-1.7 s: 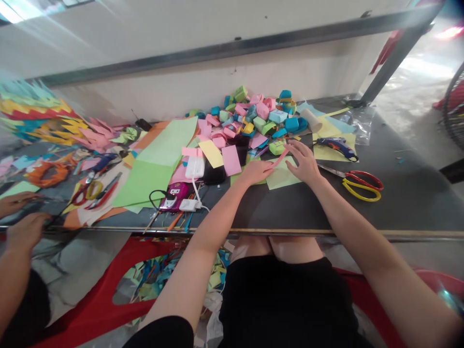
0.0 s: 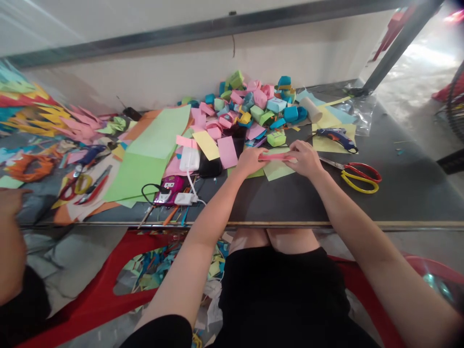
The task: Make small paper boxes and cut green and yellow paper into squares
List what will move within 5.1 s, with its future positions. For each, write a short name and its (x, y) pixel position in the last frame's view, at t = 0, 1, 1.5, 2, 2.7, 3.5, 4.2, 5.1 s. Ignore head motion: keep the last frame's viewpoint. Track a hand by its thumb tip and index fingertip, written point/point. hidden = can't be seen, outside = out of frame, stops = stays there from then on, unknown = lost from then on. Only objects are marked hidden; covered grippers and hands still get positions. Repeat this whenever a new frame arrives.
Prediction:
pink paper strip: (276, 157) (274, 165) (277, 165) (277, 164) (277, 163) (278, 163) (275, 162) (278, 169)
left hand: (267, 161)/(267, 154) (269, 158)/(269, 157) (269, 170)/(270, 169) (269, 171)/(271, 168) (271, 170)/(271, 170) (266, 165)/(260, 168) (261, 179)/(263, 173) (262, 174)/(262, 168)
right hand: (283, 159)/(282, 159) (285, 166)/(283, 172) (285, 168)/(281, 173) (282, 172)/(283, 170) (282, 168)/(281, 170) (283, 163)/(291, 165) (269, 180)/(256, 172) (288, 186)/(282, 185)

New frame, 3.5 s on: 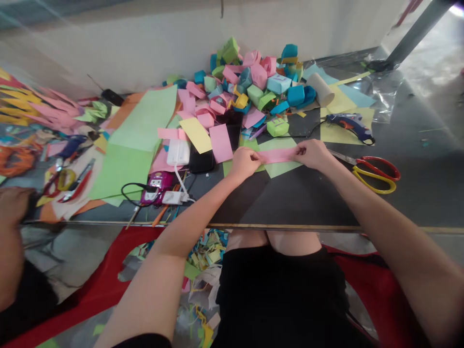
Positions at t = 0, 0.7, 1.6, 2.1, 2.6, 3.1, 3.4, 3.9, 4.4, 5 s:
pink paper strip: (278, 156) (275, 155) (278, 163) (272, 173) (283, 157) (276, 160) (279, 160) (279, 159) stops
left hand: (264, 157)/(257, 161) (258, 174)/(261, 167) (260, 168)/(259, 161) (273, 166)/(276, 162) (270, 186)/(277, 168) (268, 168)/(270, 156) (266, 163)/(268, 159) (264, 160)/(265, 164) (265, 156)/(263, 164) (265, 154)/(262, 161)
right hand: (284, 156)/(293, 157) (268, 176)/(252, 167) (288, 183)/(282, 181) (288, 168)/(278, 168) (284, 164)/(276, 152) (281, 165)/(280, 161) (283, 162)/(281, 161) (284, 162)/(287, 165) (287, 155)/(292, 161) (287, 151)/(296, 159)

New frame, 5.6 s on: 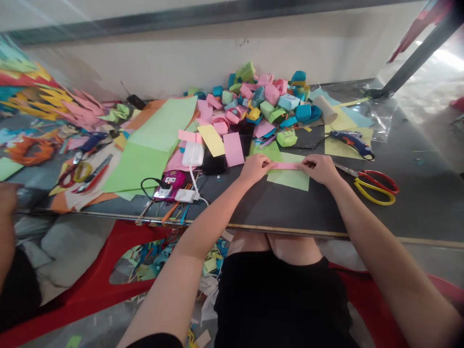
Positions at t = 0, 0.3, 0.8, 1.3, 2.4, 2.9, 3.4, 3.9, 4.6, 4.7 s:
pink paper strip: (287, 166) (286, 165) (288, 165) (289, 165) (284, 166) (288, 162) (279, 162) (287, 162) (280, 160) (279, 159)
left hand: (274, 163)/(270, 168) (273, 163)/(268, 168) (272, 165)/(266, 168) (272, 165)/(266, 167) (274, 165)/(266, 168) (275, 175)/(279, 163) (274, 178)/(273, 162) (273, 178)/(272, 163) (274, 159)/(270, 165) (274, 158)/(269, 164)
right hand: (294, 162)/(304, 169) (294, 162)/(303, 169) (300, 165)/(299, 165) (307, 162)/(299, 159) (300, 170)/(289, 167) (307, 171)/(294, 165) (287, 174)/(279, 160) (301, 173)/(296, 161) (289, 157)/(285, 159) (289, 156)/(285, 157)

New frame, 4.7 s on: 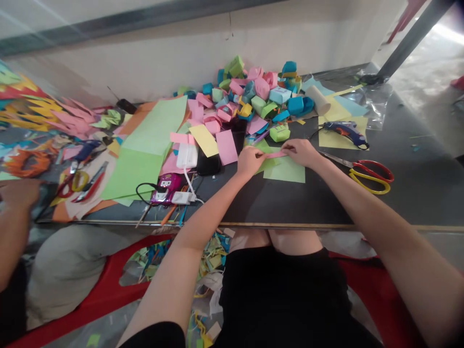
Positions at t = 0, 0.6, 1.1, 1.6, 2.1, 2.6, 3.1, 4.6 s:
pink paper strip: (274, 155) (277, 155) (278, 154) (273, 156) (272, 136) (275, 142) (275, 148) (278, 149)
left hand: (268, 155)/(264, 160) (267, 164)/(273, 157) (267, 166)/(268, 156) (270, 158)/(268, 159) (268, 132)/(260, 120) (274, 140)/(275, 140) (279, 147)/(276, 146) (277, 156)/(277, 156)
right hand: (283, 151)/(280, 153) (284, 149)/(277, 148) (291, 166)/(288, 151) (278, 157)/(277, 158) (282, 143)/(280, 147) (279, 143)/(279, 151) (279, 154)/(276, 155) (276, 155)/(277, 141)

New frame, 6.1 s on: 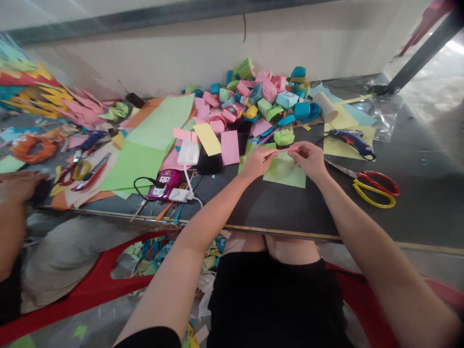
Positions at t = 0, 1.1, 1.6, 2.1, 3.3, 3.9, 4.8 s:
pink paper strip: (283, 151) (281, 153) (284, 155) (280, 153) (284, 151) (283, 151) (289, 160)
left hand: (277, 154)/(279, 154) (275, 155)/(273, 159) (278, 155)/(274, 161) (276, 151)/(275, 154) (277, 149)/(274, 158) (278, 156)/(281, 146) (284, 161)/(288, 158)

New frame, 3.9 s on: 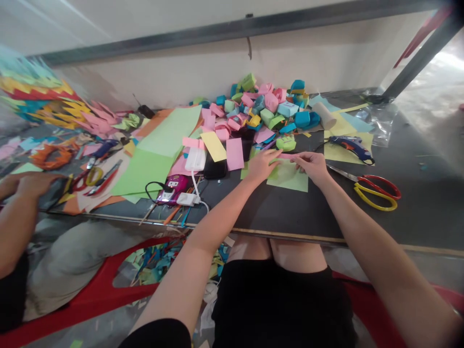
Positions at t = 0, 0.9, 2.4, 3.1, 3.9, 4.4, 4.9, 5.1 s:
pink paper strip: (286, 157) (292, 165) (293, 157) (296, 162) (279, 157) (285, 167) (289, 171) (289, 177)
left hand: (281, 161)/(283, 152) (287, 166)/(291, 163) (292, 170)/(295, 154) (290, 168)/(287, 156) (279, 153)/(280, 149) (277, 158)/(283, 150) (279, 159)/(283, 149) (283, 161)/(286, 150)
right hand: (290, 158)/(291, 161) (292, 157)/(285, 158) (289, 158)/(288, 142) (289, 158)/(285, 154) (283, 160)/(283, 166) (284, 162)/(279, 166) (286, 161)/(281, 168) (281, 167)/(280, 170)

